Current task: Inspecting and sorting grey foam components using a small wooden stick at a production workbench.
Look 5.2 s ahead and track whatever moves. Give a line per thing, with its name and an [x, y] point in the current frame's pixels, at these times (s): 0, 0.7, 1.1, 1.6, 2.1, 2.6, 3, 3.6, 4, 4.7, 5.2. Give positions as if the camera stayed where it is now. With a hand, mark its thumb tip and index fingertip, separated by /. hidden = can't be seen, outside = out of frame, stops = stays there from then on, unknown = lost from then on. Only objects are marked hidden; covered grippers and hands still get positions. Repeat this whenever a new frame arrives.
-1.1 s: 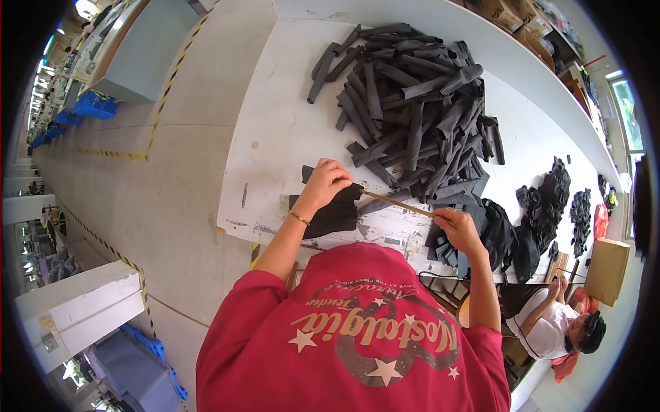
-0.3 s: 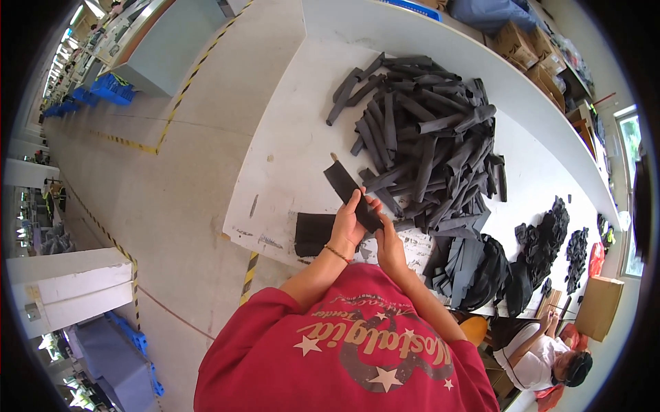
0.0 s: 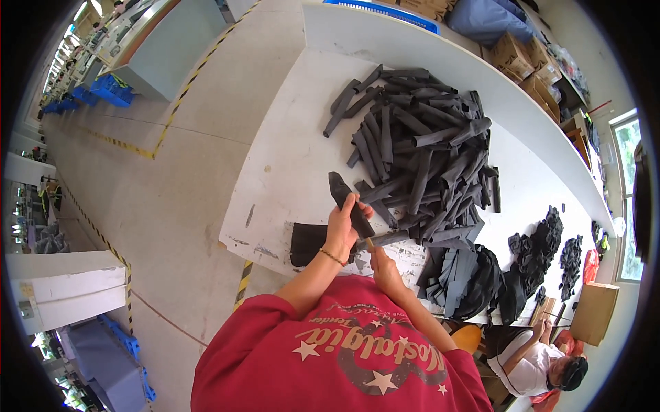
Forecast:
wooden stick: [366, 237] [370, 247] [409, 271] [409, 162] [469, 141] [380, 159] [407, 147] [384, 212] [384, 191] [385, 229] [384, 230]
dark grey fabric sleeve: [351, 205] [350, 198] [330, 197] [342, 205] [359, 215] [380, 229] [368, 206] [350, 176] stops
dark grey fabric sleeve: hidden hidden hidden hidden hidden hidden [328, 234] [338, 234] [359, 223] [328, 186] [350, 197]
left hand: [352, 194]/[358, 198] [351, 185]/[360, 195] [292, 155]/[303, 161] [380, 213]/[388, 206] [352, 247]/[353, 262] [371, 195]/[380, 204] [351, 240]/[346, 235] [359, 238]/[359, 235] [356, 215]/[363, 221] [322, 172]/[327, 172] [353, 187]/[356, 185]
right hand: [374, 257]/[372, 251] [385, 276]/[384, 277] [413, 305]/[415, 298] [396, 215]/[401, 223] [463, 158]/[454, 167] [384, 210]/[386, 218] [417, 193]/[422, 187] [387, 249]/[386, 255] [379, 235]/[381, 234] [410, 263]/[411, 258] [398, 250]/[400, 244]

